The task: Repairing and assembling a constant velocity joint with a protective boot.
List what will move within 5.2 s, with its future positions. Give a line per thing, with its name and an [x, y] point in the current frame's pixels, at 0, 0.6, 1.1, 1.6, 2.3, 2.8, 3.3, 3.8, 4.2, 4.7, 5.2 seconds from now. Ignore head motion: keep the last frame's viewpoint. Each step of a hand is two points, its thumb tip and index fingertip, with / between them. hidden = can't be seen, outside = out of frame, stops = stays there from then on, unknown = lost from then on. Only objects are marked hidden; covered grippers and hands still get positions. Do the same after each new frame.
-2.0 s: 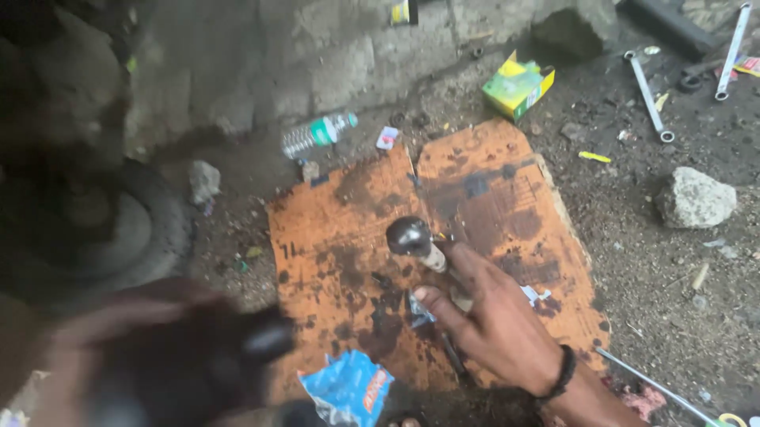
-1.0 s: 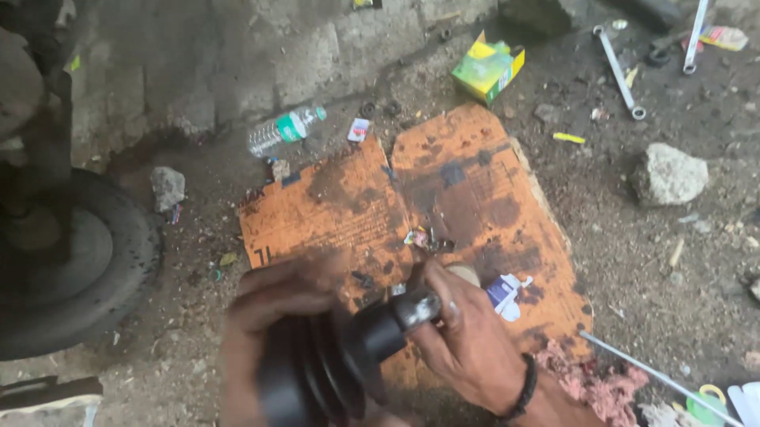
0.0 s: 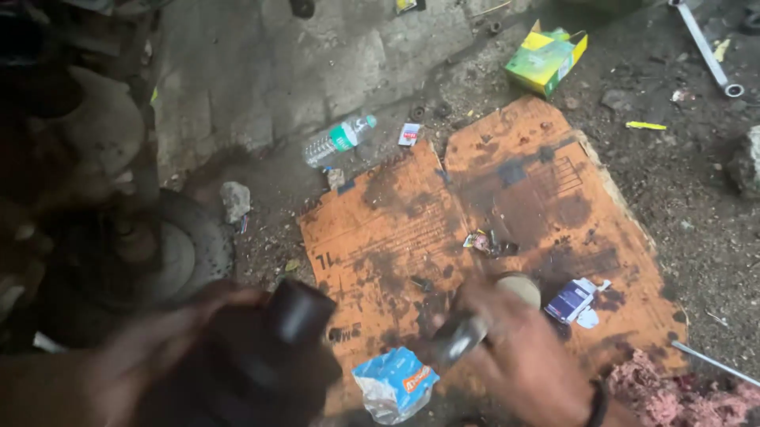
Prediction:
metal axle shaft with eye ends: [481, 320] [464, 273] [489, 272] [516, 315] [546, 360] [553, 376] [586, 393] [591, 354] [594, 341] [593, 353] [599, 382]
black rubber boot: [433, 377] [471, 347] [520, 347] outside outside outside outside outside outside outside outside
right hand: [452, 332]/[460, 331] [531, 362]/[480, 254] [531, 413]/[531, 295] outside/[664, 369] outside/[704, 405] outside outside outside/[736, 353] outside outside outside

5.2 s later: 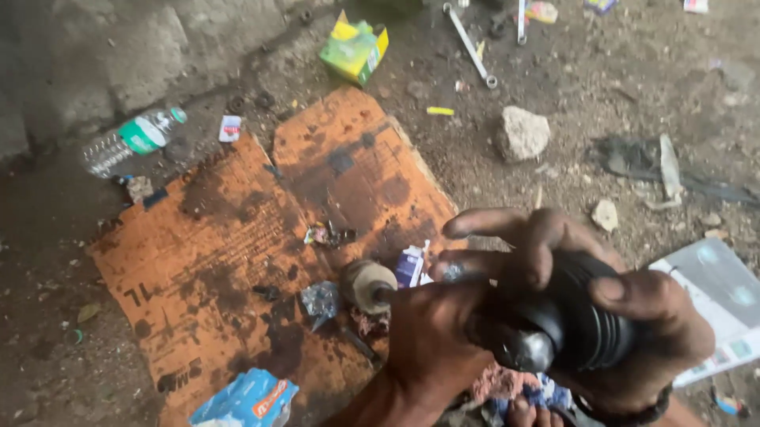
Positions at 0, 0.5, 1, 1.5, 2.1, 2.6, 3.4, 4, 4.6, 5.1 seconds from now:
metal axle shaft with eye ends: [433, 314] [437, 315] [472, 298] [465, 300] [410, 316] [422, 272] [355, 240] [331, 239] stops
black rubber boot: [570, 314] [589, 380] [632, 333] [624, 327] [514, 322] [516, 259] [379, 193] stops
small greasy pink rag: [368, 323] [368, 323] [368, 323] [368, 323] [368, 323] [368, 323] [368, 323] [368, 323] [341, 323] [376, 281]
left hand: [527, 303]/[499, 308] [531, 288]/[501, 303] [532, 286]/[497, 305] [541, 279]/[513, 300] [499, 307]/[486, 312] [413, 287]/[412, 274] [366, 270]/[352, 231] [387, 277]/[382, 231] [373, 320]/[360, 302] [399, 281]/[405, 316]
right hand: [612, 295]/[525, 263] [567, 383]/[589, 326] [673, 277]/[582, 277] [650, 235]/[583, 307] [481, 314]/[494, 308] [511, 316]/[516, 222] [521, 253]/[522, 227] [518, 384]/[499, 326] [559, 343]/[544, 253] [570, 327]/[489, 262]

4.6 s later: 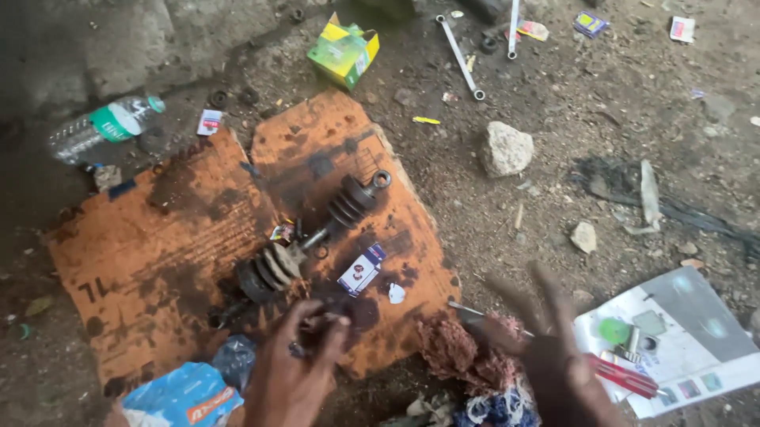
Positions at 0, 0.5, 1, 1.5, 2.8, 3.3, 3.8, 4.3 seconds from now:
small greasy pink rag: [321, 330] [355, 292] [389, 319] [403, 333] [406, 351] [422, 395] [471, 296] [513, 241]
large pink cotton waste rag: [465, 352] [465, 352] [465, 352] [465, 352] [465, 352] [465, 352] [465, 352] [507, 364]
left hand: [355, 329]/[344, 310] [383, 292]/[387, 327] [413, 328]/[398, 283] [414, 316]/[398, 290] unknown
right hand: [534, 365]/[528, 274] [545, 350]/[473, 279] [547, 346]/[461, 282] [530, 319]/[416, 301] [419, 347]/[404, 314] [431, 404]/[408, 388] [457, 312]/[469, 258] [537, 350]/[536, 327]

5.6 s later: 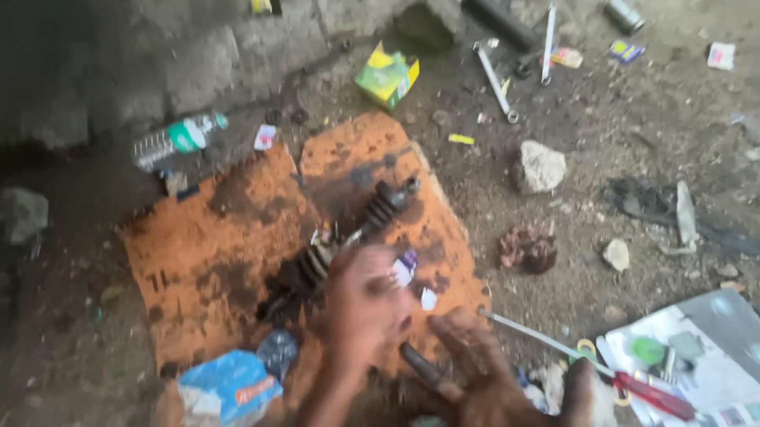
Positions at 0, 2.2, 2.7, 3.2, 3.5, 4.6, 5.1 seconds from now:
large pink cotton waste rag: [386, 311] [494, 321] [455, 353] [424, 379] [466, 389] [493, 378] [442, 401]
left hand: [419, 297]/[425, 265] [441, 409]/[456, 359] unknown
right hand: [575, 347]/[450, 314] [508, 274]/[487, 261] unknown

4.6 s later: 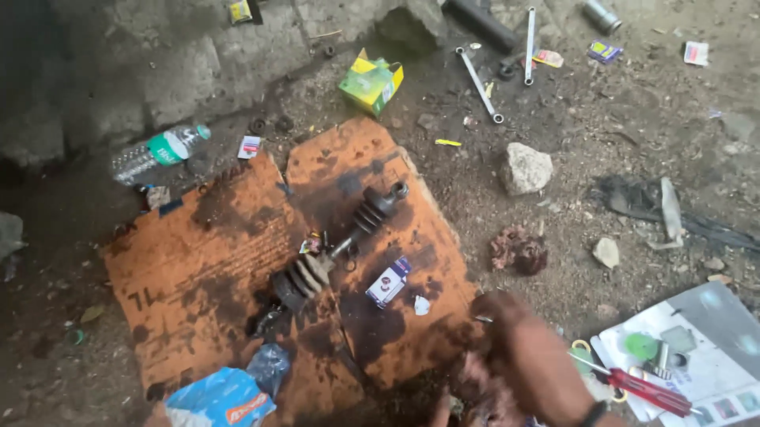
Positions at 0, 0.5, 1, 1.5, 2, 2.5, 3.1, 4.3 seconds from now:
metal axle shaft with eye ends: [335, 253] [335, 253] [335, 253] [335, 253] [323, 276] [323, 282] [326, 283] [341, 280]
black rubber boot: [374, 211] [374, 211] [374, 211] [374, 211] [374, 211] [376, 236] [383, 246] [400, 241]
large pink cotton waste rag: [481, 385] [433, 409] [418, 414] [403, 419] [388, 424] stops
red-handled screwdriver: [610, 375] [610, 375] [612, 379] [606, 395] stops
shiny steel pin: [663, 357] [663, 357] [663, 357] [663, 357] [663, 357] [652, 346] [395, 231] [419, 226]
brass washer: [634, 372] [634, 372] hidden hidden hidden hidden [422, 234] hidden

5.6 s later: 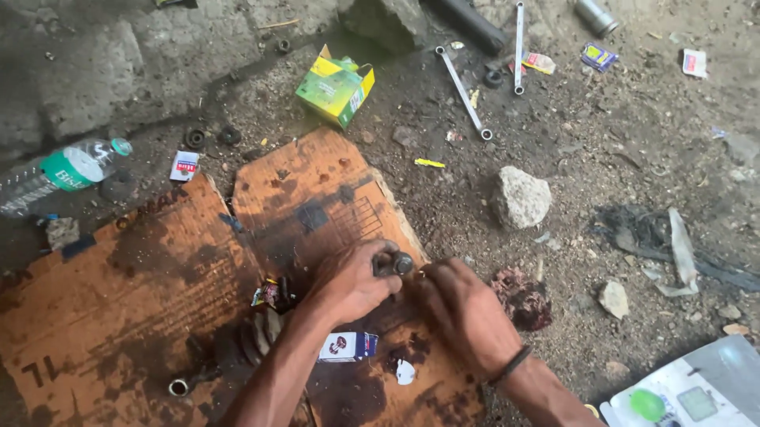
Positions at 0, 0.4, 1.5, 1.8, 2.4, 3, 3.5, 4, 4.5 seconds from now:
metal axle shaft with eye ends: [297, 323] [290, 320] [296, 325] [298, 321] [294, 324] [314, 339] [304, 337] [305, 338] [298, 337]
black rubber boot: [370, 270] [367, 273] [370, 279] [371, 273] [379, 281] [396, 318] [383, 316] [384, 322] [377, 319]
shiny steel pin: [403, 263] [396, 265] [401, 273] [405, 270] [408, 279] [420, 313] [417, 312] [415, 312] [409, 316]
small steel bushing: outside outside outside outside outside [688, 426] [452, 276] hidden hidden
brass washer: outside outside outside outside outside outside outside outside [435, 294]
left hand: [396, 286]/[395, 255] [398, 286]/[387, 257] [396, 288]/[392, 259] [397, 287]/[391, 261] [415, 299]/[400, 270] [425, 331]/[405, 287] [417, 336]/[387, 266] [422, 337]/[393, 263] [413, 337]/[379, 269]
right hand: [428, 294]/[427, 282] [424, 279]/[417, 266] [402, 290]/[417, 283] [409, 289]/[422, 288] [494, 413]/[493, 394] outside/[682, 410] [453, 284]/[447, 268] outside [442, 306]/[443, 298]

